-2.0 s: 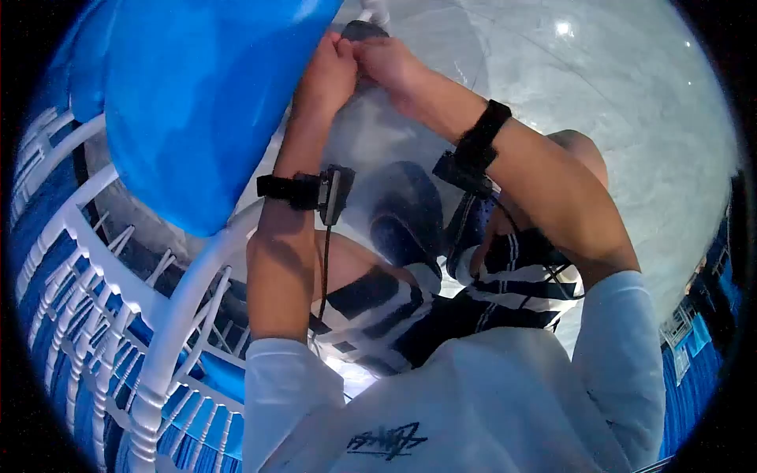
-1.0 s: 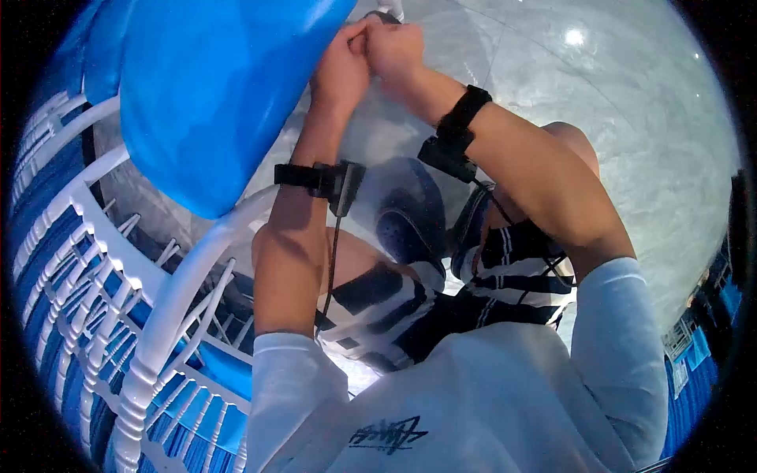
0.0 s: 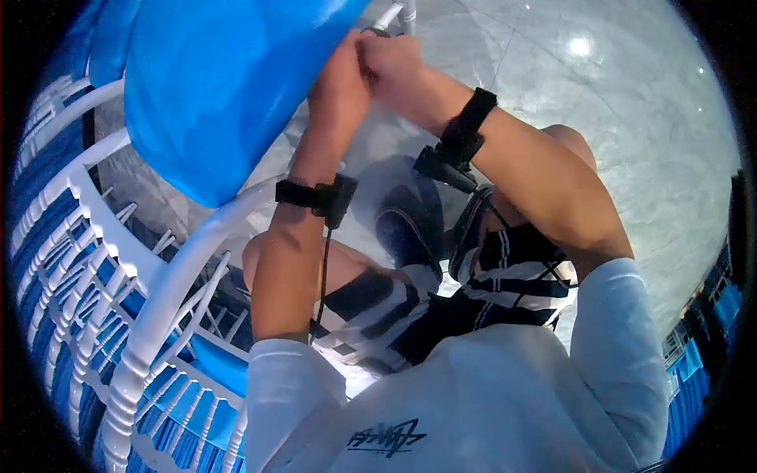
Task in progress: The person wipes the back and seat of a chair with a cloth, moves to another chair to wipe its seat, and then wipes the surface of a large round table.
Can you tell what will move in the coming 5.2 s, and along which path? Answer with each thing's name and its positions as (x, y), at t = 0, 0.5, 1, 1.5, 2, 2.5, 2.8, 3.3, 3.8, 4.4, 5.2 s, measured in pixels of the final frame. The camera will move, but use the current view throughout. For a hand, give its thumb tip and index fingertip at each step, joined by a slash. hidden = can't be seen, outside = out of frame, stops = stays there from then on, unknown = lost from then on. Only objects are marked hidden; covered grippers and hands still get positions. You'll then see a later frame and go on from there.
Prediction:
dark grey and blue cloth: (374, 34) (393, 13) (395, 14) (390, 17) (387, 29) (395, 37) (390, 59) (384, 21) (385, 19) (387, 11) (380, 33)
left hand: (367, 58)/(365, 39) (388, 44)/(391, 9) (374, 33)/(377, 16) (382, 30)/(378, 25) (379, 36)/(368, 26) (388, 21)/(386, 16) (378, 22)/(377, 20) (386, 11)/(385, 6) (394, 42)/(378, 24) (382, 48)/(373, 27) (369, 75)/(359, 61)
right hand: (352, 35)/(352, 47) (385, 6)/(385, 23) (386, 13)/(390, 32) (379, 17)/(382, 35) (375, 34)/(374, 44) (377, 10)/(385, 25) (377, 12)/(395, 34) (384, 27)/(384, 19) (390, 42)/(383, 20) (381, 45)/(379, 22) (367, 80)/(363, 72)

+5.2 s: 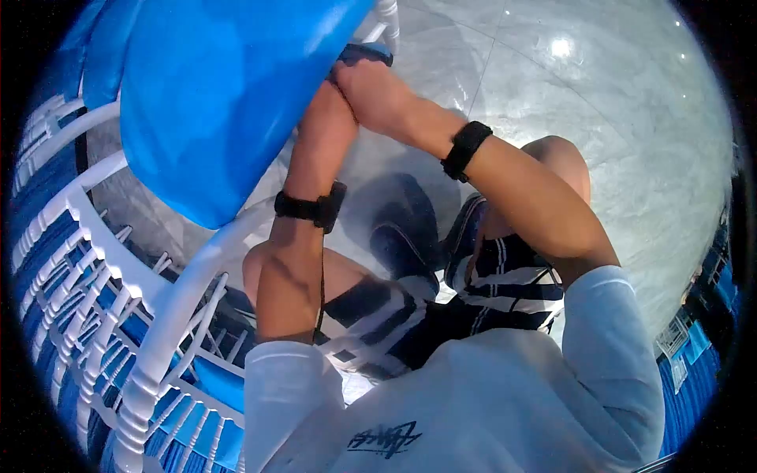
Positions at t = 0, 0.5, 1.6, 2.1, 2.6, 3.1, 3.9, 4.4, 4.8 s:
dark grey and blue cloth: (364, 53) (380, 31) (382, 33) (373, 51) (368, 66) (362, 76) (362, 67) (384, 40) (304, 141)
left hand: (355, 95)/(345, 81) (376, 75)/(357, 46) (362, 67)/(352, 46) (342, 90)/(333, 70) (330, 108)/(325, 92) (320, 115)/(314, 101) (336, 102)/(331, 91) (359, 72)/(354, 62) (351, 65)/(347, 56)
right hand: (354, 100)/(350, 92) (365, 78)/(362, 43) (361, 75)/(359, 44) (344, 97)/(339, 71) (334, 111)/(328, 88) (336, 129)/(326, 107) (342, 111)/(331, 78) (365, 98)/(360, 49) (361, 77)/(355, 48)

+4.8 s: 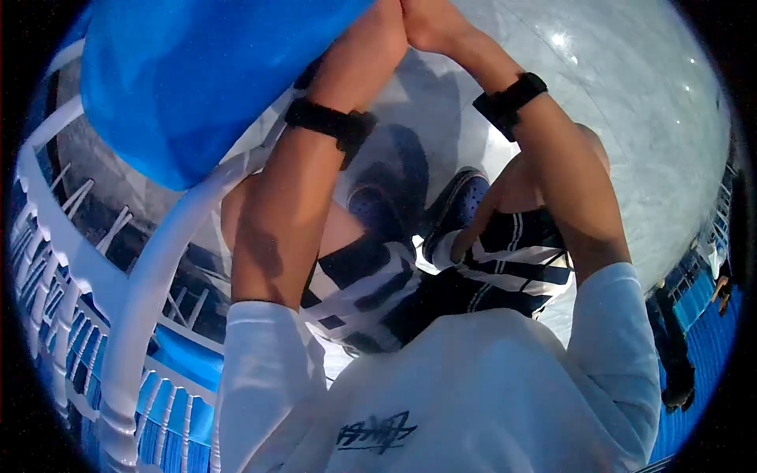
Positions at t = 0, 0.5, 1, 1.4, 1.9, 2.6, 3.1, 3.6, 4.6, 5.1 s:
dark grey and blue cloth: (307, 73) (304, 68) (302, 69) (301, 66) (304, 66) (314, 66) (349, 74) (435, 56) outside outside
left hand: outside outside (380, 7)/outside (379, 8)/outside outside (385, 10)/outside (385, 27)/(379, 17) (392, 25)/(384, 10) (553, 58)/outside outside
right hand: (389, 14)/outside (372, 11)/outside (366, 9)/outside (368, 19)/outside (371, 14)/outside (390, 20)/outside (395, 22)/(397, 14) (412, 21)/(413, 10) unknown

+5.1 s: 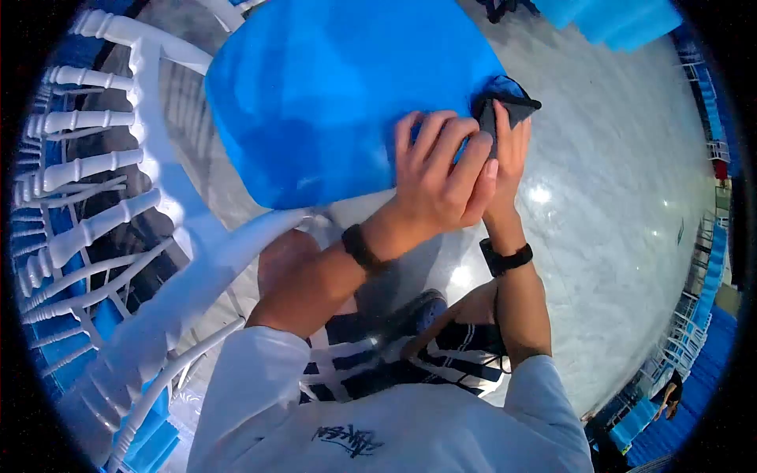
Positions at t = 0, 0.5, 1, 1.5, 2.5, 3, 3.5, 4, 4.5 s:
dark grey and blue cloth: (499, 109) (487, 77) (465, 82) (468, 84) (472, 125) (495, 107) (513, 28) (399, 4) outside
left hand: (492, 160)/(484, 140) (453, 106)/(430, 74) (459, 107)/(429, 72) (453, 100)/(428, 70) (438, 91)/(422, 75) (442, 92)/(425, 76) (423, 88)/(421, 81) (431, 93)/(426, 81) (433, 93)/(422, 82)
right hand: (481, 144)/(496, 102) (475, 126)/(472, 72) (439, 55)/(422, 12) (426, 32)/outside (446, 213)/(423, 182) (515, 110)/(502, 65) outside (390, 9)/outside outside

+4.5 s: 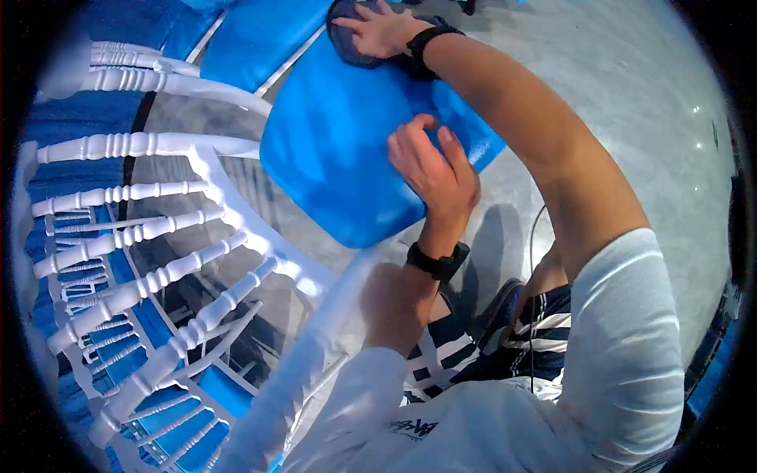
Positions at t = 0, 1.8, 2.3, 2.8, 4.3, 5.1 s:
dark grey and blue cloth: (367, 38) hidden hidden (383, 141) (436, 209) (418, 217)

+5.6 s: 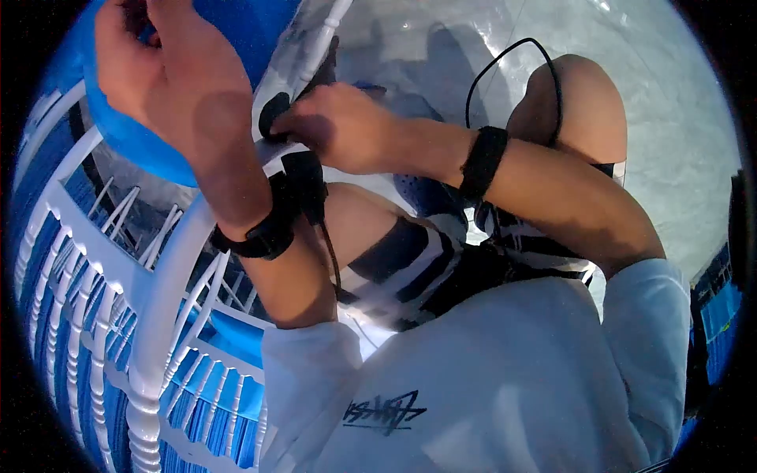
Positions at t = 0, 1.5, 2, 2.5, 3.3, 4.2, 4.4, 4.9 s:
dark grey and blue cloth: (310, 90) (366, 59) (362, 81) (366, 76) (368, 83) (379, 52) (365, 81) (354, 81)
right hand: (297, 136)/(278, 128) (316, 127)/(309, 123) (327, 148)/(329, 141) (334, 146)/(326, 137) (338, 149)/(317, 137) (344, 111)/(327, 100) (341, 144)/(317, 137) (350, 133)/(343, 124)

